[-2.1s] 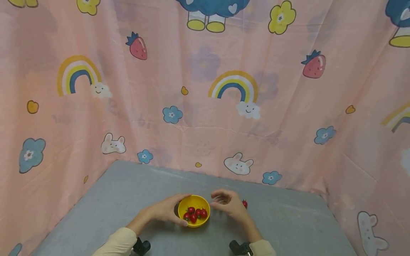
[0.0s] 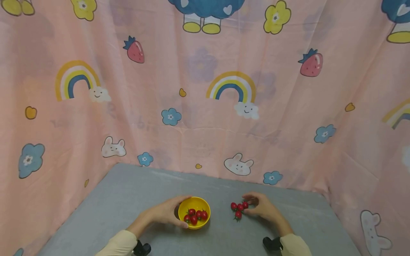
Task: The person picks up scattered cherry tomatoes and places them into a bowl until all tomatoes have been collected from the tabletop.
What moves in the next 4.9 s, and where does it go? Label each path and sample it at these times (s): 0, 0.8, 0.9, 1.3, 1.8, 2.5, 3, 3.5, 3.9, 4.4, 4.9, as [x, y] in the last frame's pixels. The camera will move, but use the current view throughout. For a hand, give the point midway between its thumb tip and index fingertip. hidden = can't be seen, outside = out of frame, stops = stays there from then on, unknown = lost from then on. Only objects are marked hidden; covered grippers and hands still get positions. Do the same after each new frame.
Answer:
red cherry tomato: [245, 206] [247, 205] [247, 205] [250, 204] [248, 203] [236, 201] [226, 200] [217, 199] [209, 199] [196, 208] [196, 208]
right hand: [248, 203] [249, 204] [250, 203] [253, 203] [251, 201] [240, 200] [229, 198] [221, 197] [213, 197] [210, 198] [227, 197]

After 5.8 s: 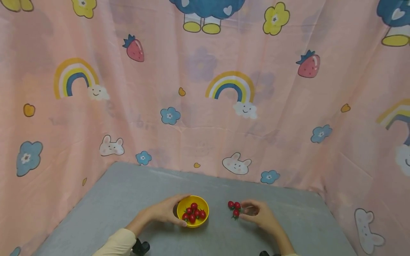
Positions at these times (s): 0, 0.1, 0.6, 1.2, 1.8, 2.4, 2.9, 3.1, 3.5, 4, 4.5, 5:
red cherry tomato: [236, 213] [236, 213] [236, 213] [236, 213] [237, 213] [239, 208] [235, 204] [231, 202] [224, 200] [216, 199] [207, 199] [201, 207]
right hand: [245, 208] [245, 209] [242, 212] [240, 214] [240, 212] [242, 207] [239, 204] [235, 202] [228, 200] [221, 198] [212, 199] [211, 198]

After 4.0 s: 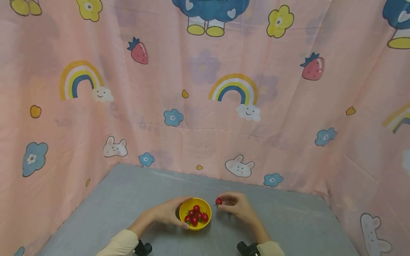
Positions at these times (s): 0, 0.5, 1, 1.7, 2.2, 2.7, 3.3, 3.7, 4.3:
red cherry tomato: [218, 201] [210, 202] [203, 209] stops
red cherry tomato: [239, 208] [239, 208] [239, 208] [239, 208] [239, 208] [239, 208] [240, 207] [240, 204] [233, 200]
right hand: [223, 201] [215, 201] [213, 201] [244, 202] [242, 206] [242, 208] [243, 207] [243, 204] [236, 198]

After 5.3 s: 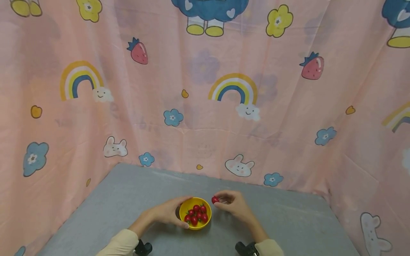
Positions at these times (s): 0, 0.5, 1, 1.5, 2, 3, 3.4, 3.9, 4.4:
red cherry tomato: [215, 200] [206, 211] stops
red cherry tomato: [230, 208] [230, 208] [230, 208] [230, 208] [230, 206] [230, 203] [228, 198] [221, 192] [214, 197]
right hand: [220, 199] [220, 197] [233, 198] [233, 204] [233, 207] [233, 202] [232, 196] [226, 192] [219, 196]

